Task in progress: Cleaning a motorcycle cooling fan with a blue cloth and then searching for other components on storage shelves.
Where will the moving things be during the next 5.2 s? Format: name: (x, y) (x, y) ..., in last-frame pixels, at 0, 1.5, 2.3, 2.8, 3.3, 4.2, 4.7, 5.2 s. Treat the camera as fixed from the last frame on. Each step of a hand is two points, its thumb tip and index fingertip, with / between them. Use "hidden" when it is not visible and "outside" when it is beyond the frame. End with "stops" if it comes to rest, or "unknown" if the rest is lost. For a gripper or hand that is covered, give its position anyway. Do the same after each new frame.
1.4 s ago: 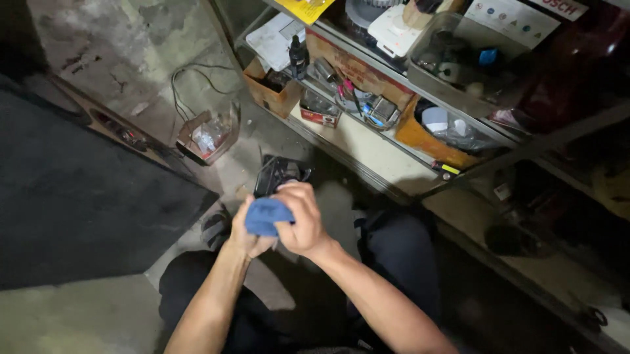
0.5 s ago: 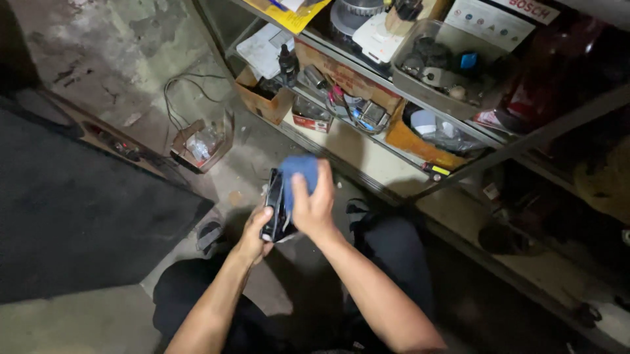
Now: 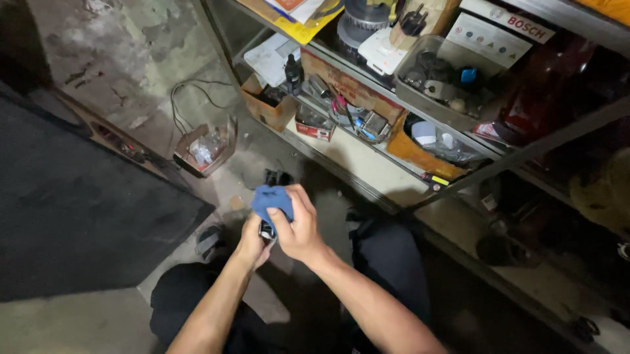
black square cooling fan: (273, 205) (267, 208) (260, 209) (261, 214) (257, 217) (273, 229) (282, 228) (272, 225)
blue cloth: (272, 203) (307, 196) (312, 191) (316, 202) (308, 203) (366, 172) (308, 200) (295, 203)
left hand: (260, 205)/(277, 199) (235, 193)/(251, 189) (229, 193)/(236, 190) (240, 212)/(230, 193) (232, 207)/(223, 192) (277, 214)/(261, 203) (255, 203)/(263, 206) (262, 211)/(280, 202)
right hand: (271, 208)/(273, 193) (310, 180)/(300, 173) (302, 196)/(306, 181) (305, 208)/(317, 187) (303, 206)/(313, 186) (366, 163)/(370, 156) (312, 191)/(297, 188) (287, 204)/(290, 196)

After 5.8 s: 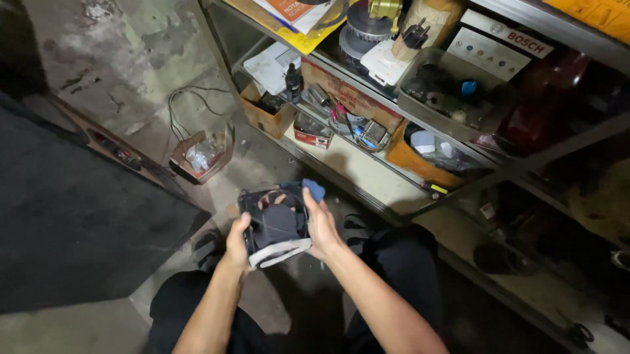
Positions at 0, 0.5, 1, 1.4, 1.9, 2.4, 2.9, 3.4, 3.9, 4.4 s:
black square cooling fan: (276, 222) (262, 210) (277, 225) (277, 207) (281, 216) (235, 195) (271, 213) (243, 195) (279, 199) (252, 196)
blue cloth: (311, 191) (286, 217) (309, 191) (295, 192) (311, 181) (281, 224) (303, 191) (288, 215) (318, 187) (290, 205)
left hand: (245, 214)/(276, 202) (241, 195)/(250, 195) (263, 208)/(286, 204) (290, 209)/(268, 184) (262, 196)/(287, 200) (202, 181)/(234, 177) (252, 205)/(267, 193) (214, 183)/(230, 184) (256, 201)/(257, 193) (235, 185)/(246, 182)
right hand: (308, 190)/(295, 186) (284, 226)/(275, 201) (311, 186)/(319, 169) (296, 193)/(282, 182) (310, 182)/(304, 166) (287, 212)/(271, 212) (300, 190)/(291, 179) (290, 203)/(280, 191) (311, 188)/(312, 173) (288, 204)/(286, 180)

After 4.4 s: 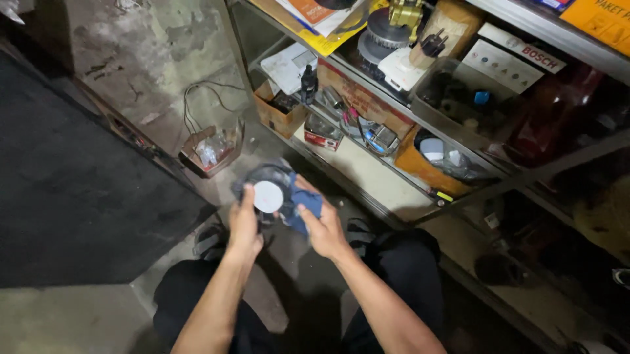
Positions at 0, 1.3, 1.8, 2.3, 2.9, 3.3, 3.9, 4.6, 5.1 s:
black square cooling fan: (267, 197) (285, 200) (231, 179) (265, 188) (289, 177) (279, 197) (271, 194) (275, 209) (276, 214)
blue cloth: (303, 206) (322, 199) (302, 223) (303, 211) (316, 199) (284, 236) (278, 218) (306, 188) (297, 195)
left hand: (251, 185)/(261, 184) (262, 189)/(271, 185) (200, 178)/(224, 163) (239, 186)/(256, 176) (267, 187)/(283, 180) (250, 186)/(283, 187) (251, 197)/(276, 194) (245, 205)/(275, 184) (256, 209)/(285, 199)
right hand: (302, 205)/(300, 182) (317, 201)/(316, 185) (298, 222)/(297, 204) (298, 211)/(304, 184) (305, 204)/(316, 189) (292, 247)/(282, 239) (278, 237)/(273, 210) (302, 201)/(307, 182) (290, 209)/(296, 189)

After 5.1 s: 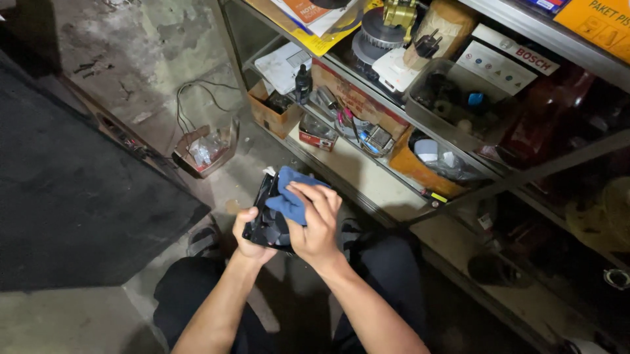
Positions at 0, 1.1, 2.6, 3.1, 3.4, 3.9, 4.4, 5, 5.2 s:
black square cooling fan: (273, 213) (255, 202) outside hidden hidden hidden hidden hidden hidden
blue cloth: (293, 195) (291, 230) hidden hidden (333, 230) (319, 219) (310, 202) (334, 198) (336, 195)
left hand: (251, 209)/(281, 197) (225, 209)/(250, 177) (282, 11)/outside unknown
right hand: (286, 209)/(292, 189) (308, 206)/(296, 204) unknown

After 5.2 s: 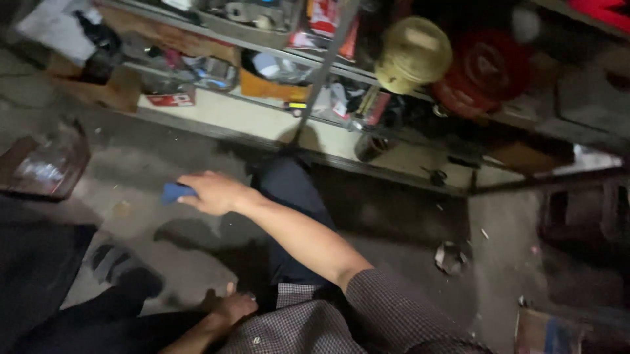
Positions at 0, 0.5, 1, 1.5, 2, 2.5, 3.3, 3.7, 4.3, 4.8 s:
blue cloth: (177, 193) (194, 164) (185, 196) (179, 200) (171, 198) (185, 186) (229, 179) (274, 152) (261, 142) (241, 131)
small brown cardboard box of parts: (527, 157) (527, 157) (527, 157) (527, 157) (527, 157) (527, 157) (527, 157) (527, 157) (470, 129) (471, 140)
left hand: (256, 323)/(259, 314) (200, 220)/(199, 214) (189, 194)/(194, 186) (177, 194)/(188, 188) (172, 194)/(183, 190) (191, 181)/(193, 173) (234, 173)/(233, 165) (275, 148)/(279, 140) (262, 135)/(268, 135) (236, 136)/(241, 129)
right hand: (180, 201)/(177, 186) (187, 157)/(181, 162) (177, 177)/(170, 179) (222, 138)/(228, 127) (260, 119)/(268, 108) (344, 221)/(343, 212) (351, 263)/(347, 255) (371, 213)/(372, 204) (460, 127)/(442, 118) (438, 126)/(443, 128)

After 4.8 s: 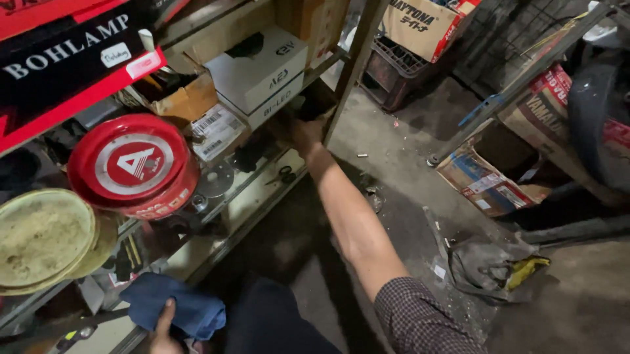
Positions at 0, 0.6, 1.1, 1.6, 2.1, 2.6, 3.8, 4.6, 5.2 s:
blue cloth: (175, 306) (152, 311) (137, 315) (157, 308) (169, 293) (169, 284) (170, 271) (156, 276) (166, 276)
small brown cardboard box of parts: (311, 104) (288, 118) (343, 193) (418, 242) (411, 260) (405, 264) stops
small dark metal part: hidden hidden hidden hidden hidden hidden (260, 143) (390, 239) (358, 237)
left hand: (176, 314)/(174, 303) (150, 307)/(155, 299) (129, 314)/(135, 298) (169, 317)/(136, 303) (164, 287)/(176, 282) (165, 282)/(173, 273) (168, 271)/(168, 263) (153, 276)/(157, 265) (163, 274)/(166, 263)
right hand: (294, 114)/(300, 108) (307, 139)/(316, 123) (361, 213)/(370, 201) (444, 252)/(435, 255) (429, 241)/(440, 232) (227, 140)/(227, 117) (263, 145)/(266, 135) (375, 239)/(381, 235) (233, 157)/(239, 169)

